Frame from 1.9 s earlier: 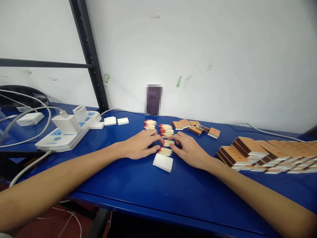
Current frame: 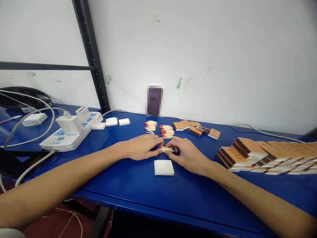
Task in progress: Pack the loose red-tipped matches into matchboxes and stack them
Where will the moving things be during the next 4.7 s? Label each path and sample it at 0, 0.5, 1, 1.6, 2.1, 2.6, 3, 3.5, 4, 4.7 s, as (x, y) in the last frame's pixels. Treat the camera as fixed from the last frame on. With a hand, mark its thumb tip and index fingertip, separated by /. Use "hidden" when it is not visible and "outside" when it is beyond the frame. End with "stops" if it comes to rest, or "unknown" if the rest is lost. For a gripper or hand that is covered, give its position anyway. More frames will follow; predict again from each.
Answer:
bunch of red-tipped matches: (166, 149) (166, 147) (166, 147) (166, 146) (168, 161) (166, 163) (165, 165) stops
left hand: (162, 152)/(160, 150) (164, 151)/(160, 150) (164, 152)/(161, 147) (162, 148)/(158, 148) (166, 165)/(155, 166) (157, 161)/(157, 159) (156, 159)/(155, 157) (155, 151)/(153, 154) (158, 154)/(156, 157) (162, 133)/(163, 137)
right hand: (166, 151)/(166, 152) (167, 150)/(168, 153) (167, 149)/(168, 151) (169, 148)/(168, 150) (170, 164)/(174, 170) (170, 165)/(170, 167) (174, 162)/(173, 164) (175, 160)/(168, 159) (174, 163)/(170, 160) (170, 149)/(171, 150)

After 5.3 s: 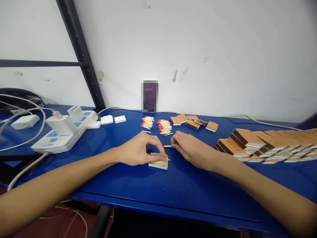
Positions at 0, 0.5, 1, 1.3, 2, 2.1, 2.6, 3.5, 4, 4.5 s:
white matchbox tray: (158, 163) (158, 163) (158, 163) (158, 163) (158, 162) (158, 162) (160, 159) (162, 152) (162, 150) (162, 153)
bunch of red-tipped matches: (159, 161) (159, 161) (159, 161) (160, 159) (159, 159) (159, 159) (159, 158) (161, 152) (162, 149) (162, 152)
left hand: (165, 159)/(165, 160) (148, 150)/(148, 149) (154, 159)/(151, 159) (158, 165)/(154, 162) (160, 163)/(157, 158) (159, 163)/(158, 159) (155, 170)/(156, 156) (157, 157)/(157, 154) (158, 157)/(158, 148) (154, 141)/(160, 141)
right hand: (174, 145)/(174, 149) (169, 154)/(170, 159) (169, 154)/(171, 158) (170, 154)/(165, 153) (163, 153)/(162, 156) (163, 153)/(162, 156) (165, 162)/(161, 154) (166, 158)/(164, 156) (167, 156)/(163, 149) (168, 162)/(163, 151)

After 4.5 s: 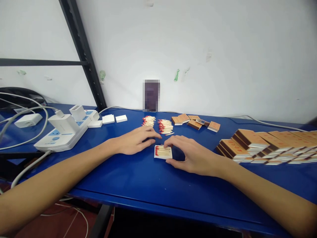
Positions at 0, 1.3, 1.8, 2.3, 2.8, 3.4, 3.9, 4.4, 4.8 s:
left hand: (155, 141)/(161, 141) (162, 154)/(162, 155) (158, 137)/(161, 136) (159, 141)/(163, 136) (162, 139)/(163, 135) (160, 136)/(162, 132) (159, 138)/(162, 136) (158, 139)/(162, 137) (158, 140)/(163, 139)
right hand: (169, 161)/(164, 151) (168, 166)/(165, 151) (175, 137)/(171, 135) (172, 138)/(168, 134) stops

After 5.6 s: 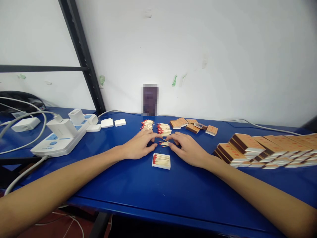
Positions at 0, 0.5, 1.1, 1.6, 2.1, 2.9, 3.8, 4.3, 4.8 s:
left hand: (157, 145)/(164, 139) (156, 144)/(162, 137) (157, 144)/(165, 138) (156, 144)/(164, 141) (156, 144)/(164, 142) (156, 144)/(164, 142) (163, 148)/(164, 145) (164, 148)/(162, 148) (160, 145)/(157, 148)
right hand: (169, 143)/(166, 143) (171, 141)/(166, 142) (172, 139)/(166, 135) (172, 140)/(169, 140) (172, 139)/(171, 141) (172, 140)/(165, 137) (166, 147)/(166, 147) (166, 147)/(166, 149) (165, 147)/(166, 151)

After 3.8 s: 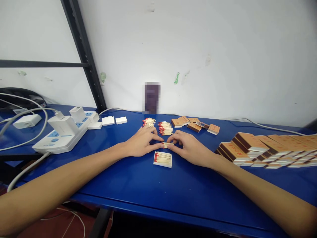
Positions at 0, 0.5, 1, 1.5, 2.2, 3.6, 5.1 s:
small bunch of red-tipped matches: (167, 145) (165, 145) (164, 144) (165, 157) (164, 156) stops
left hand: (165, 146)/(165, 143) (165, 146)/(163, 146) (162, 144)/(159, 147) (163, 158)/(160, 158) (159, 157)/(158, 158) (162, 158)/(162, 154) (159, 144)/(157, 149)
right hand: (167, 145)/(168, 145) (167, 146)/(167, 148) (167, 145)/(168, 149) (169, 160)/(174, 163) (168, 157)/(169, 160) (165, 159)/(166, 162) (171, 149)/(172, 151)

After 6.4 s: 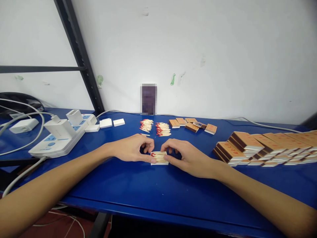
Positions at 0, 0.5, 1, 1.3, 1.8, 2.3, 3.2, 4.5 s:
left hand: (158, 163)/(148, 155) (158, 152)/(149, 155) (155, 137)/(151, 144) (154, 140)/(153, 143) (149, 136)/(153, 135) (156, 144)/(159, 142) (157, 144)/(162, 139) (156, 142)/(161, 138)
right hand: (166, 156)/(162, 154) (166, 151)/(162, 153) (171, 140)/(167, 137) stops

